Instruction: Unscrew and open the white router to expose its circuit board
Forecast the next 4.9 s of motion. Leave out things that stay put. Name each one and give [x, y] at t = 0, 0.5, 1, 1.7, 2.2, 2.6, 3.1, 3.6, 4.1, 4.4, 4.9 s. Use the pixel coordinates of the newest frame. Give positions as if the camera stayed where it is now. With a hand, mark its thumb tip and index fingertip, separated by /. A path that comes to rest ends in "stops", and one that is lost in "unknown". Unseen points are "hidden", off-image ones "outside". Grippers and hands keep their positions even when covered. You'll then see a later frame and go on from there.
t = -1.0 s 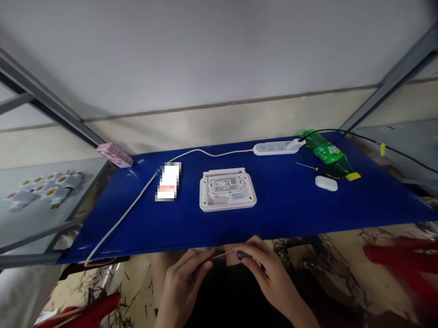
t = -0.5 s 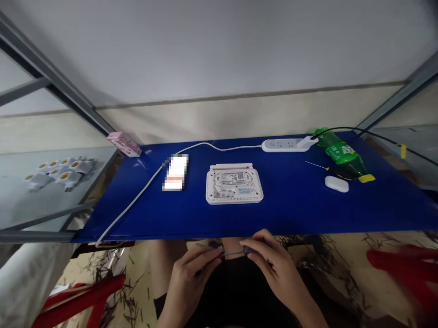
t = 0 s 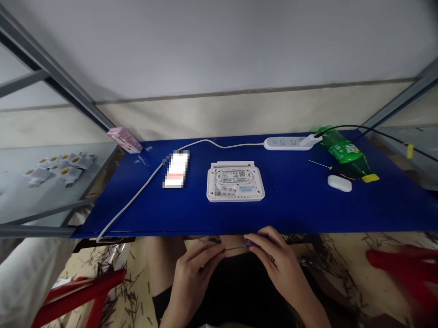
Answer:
red and blue screwdriver: [244, 246] [238, 258] [237, 259] [259, 239] [284, 192] [280, 194] [281, 190] [276, 194] [275, 197] [279, 189] [274, 184]
left hand: [221, 249]/[229, 248] [236, 257]/[234, 259] [228, 258]/[235, 260] [245, 246]/[260, 236] [225, 202]/[214, 165] [219, 201]/[210, 166] [220, 203]/[207, 164] [219, 199]/[206, 163] stops
right hand: [254, 245]/[243, 238] [242, 259]/[234, 257] [241, 259]/[236, 258] [256, 238]/[260, 242] [280, 189]/[279, 192] [275, 191]/[275, 194] [277, 189]/[274, 190] [271, 191]/[269, 192] [270, 192]/[272, 204] [276, 188]/[273, 189] [268, 181]/[267, 181]

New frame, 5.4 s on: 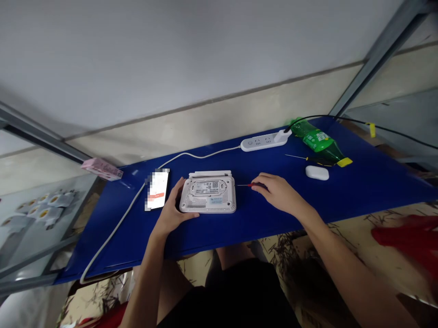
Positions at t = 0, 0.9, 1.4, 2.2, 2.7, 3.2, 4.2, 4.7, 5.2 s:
red and blue screwdriver: [255, 185] [247, 220] [241, 225] [231, 231] [215, 233] [218, 232] [221, 226] [220, 223] [218, 224]
white router body with circuit board: [208, 195] [211, 196] [211, 196] [211, 195] [211, 194] [211, 194] [205, 187] stops
white router cover with label: [208, 193] [211, 195] [211, 195] [212, 194] [212, 193] [212, 193] [208, 184] stops
left hand: [201, 212]/[184, 177] [205, 217]/[189, 183] [203, 218]/[188, 182] [205, 222]/[189, 182] [208, 223]/[192, 183] [203, 223]/[190, 182] [205, 212]/[188, 181] [202, 211]/[193, 185] [203, 211]/[194, 184]
right hand: [252, 185]/[251, 188] [245, 219]/[241, 218] unknown

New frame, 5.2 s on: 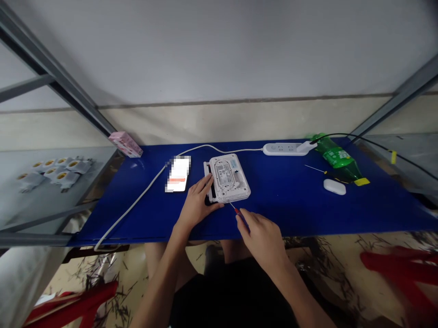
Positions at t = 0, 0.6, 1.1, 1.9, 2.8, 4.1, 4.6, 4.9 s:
red and blue screwdriver: [241, 216] [240, 216] [302, 208] [306, 200] [306, 201] [298, 198] [303, 199] [303, 199]
white router body with circuit board: [228, 179] [228, 180] [233, 180] [243, 197] [250, 203] [250, 203] [261, 204] [255, 201]
white router cover with label: [229, 178] [229, 179] [230, 178] [231, 193] [232, 190] [224, 181] [234, 185] [230, 184]
left hand: [220, 202]/[217, 176] [220, 202]/[216, 176] [233, 192]/[218, 166] [220, 212]/[246, 179] [220, 203]/[242, 171] [226, 186]/[227, 179] [220, 205]/[231, 177] [218, 203]/[228, 173]
right hand: [240, 214]/[234, 214] [239, 214]/[236, 218] [297, 211]/[296, 208] [303, 201]/[300, 199] [303, 201]/[299, 199] [300, 201]/[299, 196] [252, 206]/[249, 200] [243, 205]/[242, 201]

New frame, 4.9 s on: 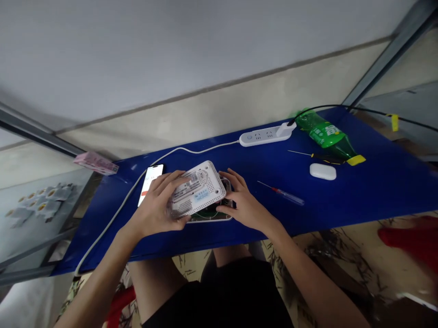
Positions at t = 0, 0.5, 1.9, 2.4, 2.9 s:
white router body with circuit board: [211, 211] [210, 208] [210, 205] [208, 203] [199, 200]
white router cover with label: [196, 190] [191, 192] [182, 195] [181, 190] [177, 173]
left hand: [186, 213]/[190, 179] [181, 211]/[183, 173] [172, 215]/[172, 175] [172, 208]/[173, 169] [174, 173]/[192, 164]
right hand: [215, 210]/[215, 206] [214, 206]/[219, 211] [213, 209]/[220, 212] [216, 196]/[215, 190] [191, 164]/[192, 166]

